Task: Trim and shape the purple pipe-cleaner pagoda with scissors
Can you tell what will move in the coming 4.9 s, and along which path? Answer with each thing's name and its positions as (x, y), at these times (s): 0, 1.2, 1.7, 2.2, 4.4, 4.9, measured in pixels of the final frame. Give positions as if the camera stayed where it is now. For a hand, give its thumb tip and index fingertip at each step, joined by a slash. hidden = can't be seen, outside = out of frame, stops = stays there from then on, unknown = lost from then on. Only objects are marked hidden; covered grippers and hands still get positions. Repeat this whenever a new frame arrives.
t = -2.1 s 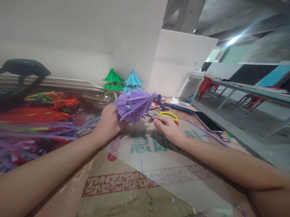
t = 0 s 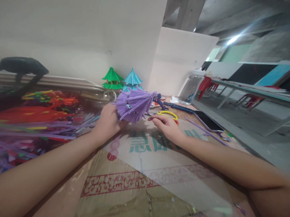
left hand: (126, 118)/(126, 112) (127, 118)/(126, 111) (125, 118)/(125, 113) (126, 118)/(125, 112) (126, 118)/(125, 111) (130, 118)/(125, 105)
right hand: (150, 119)/(146, 121) (149, 121)/(145, 123) (151, 119)/(147, 123) (150, 119)/(146, 123) (151, 118)/(147, 123) (155, 114)/(148, 121)

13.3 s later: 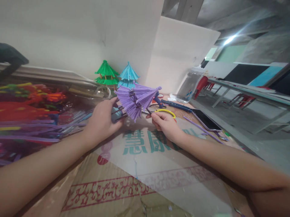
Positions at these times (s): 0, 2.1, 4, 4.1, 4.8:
purple pipe-cleaner pagoda: (135, 101) (125, 101) (130, 105) (129, 104) (126, 103)
left hand: (121, 118)/(119, 99) (122, 116)/(121, 107) (124, 118)/(122, 107) unknown
right hand: (148, 113)/(146, 120) (146, 120)/(143, 123) (158, 106)/(151, 114) (156, 108)/(150, 115) (148, 115)/(144, 126)

